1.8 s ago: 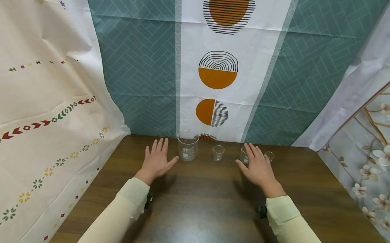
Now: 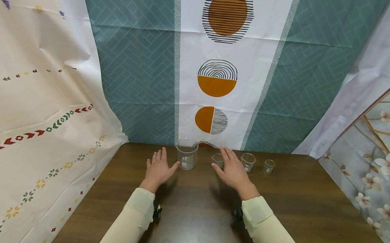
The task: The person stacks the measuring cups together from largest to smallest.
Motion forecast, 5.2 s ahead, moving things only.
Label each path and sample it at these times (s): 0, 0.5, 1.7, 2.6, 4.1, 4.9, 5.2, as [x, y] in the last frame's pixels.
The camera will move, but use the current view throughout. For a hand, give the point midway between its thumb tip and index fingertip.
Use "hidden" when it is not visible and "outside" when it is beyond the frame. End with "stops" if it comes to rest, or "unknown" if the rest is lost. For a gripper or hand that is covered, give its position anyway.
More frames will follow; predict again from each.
right hand: [215, 156] [208, 155] [194, 155] [193, 152] stops

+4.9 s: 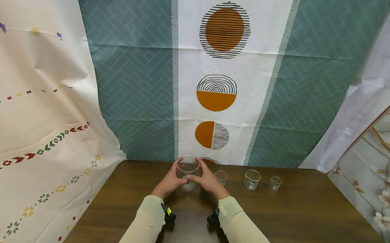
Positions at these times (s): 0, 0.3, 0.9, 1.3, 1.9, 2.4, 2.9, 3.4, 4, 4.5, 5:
large glass beaker: [188, 172] [189, 174] [192, 179] [196, 182] [202, 187] [205, 190] [208, 196] [210, 201] [212, 210] stops
right hand: [190, 166] [190, 168] [193, 172] [197, 175] [203, 180] [206, 185] [210, 190] [214, 196] [215, 204] stops

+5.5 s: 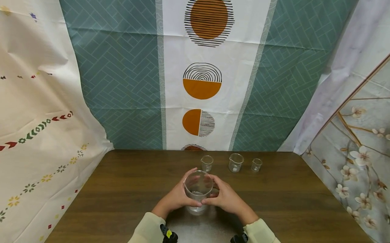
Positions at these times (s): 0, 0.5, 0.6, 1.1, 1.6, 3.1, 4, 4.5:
right hand: [201, 188] [202, 188] [202, 187] [203, 187] [206, 185] [218, 168] [225, 163] [227, 160]

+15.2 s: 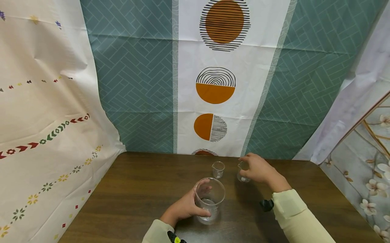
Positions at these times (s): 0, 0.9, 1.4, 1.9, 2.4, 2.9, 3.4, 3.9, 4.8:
medium glass beaker: [244, 171] [243, 172] [242, 172] [242, 172] [241, 172] [240, 170] [238, 171] [237, 171] [235, 172]
right hand: [239, 166] [237, 167] [236, 167] [235, 166] [235, 165] [233, 164] [231, 164] [229, 165] [228, 166]

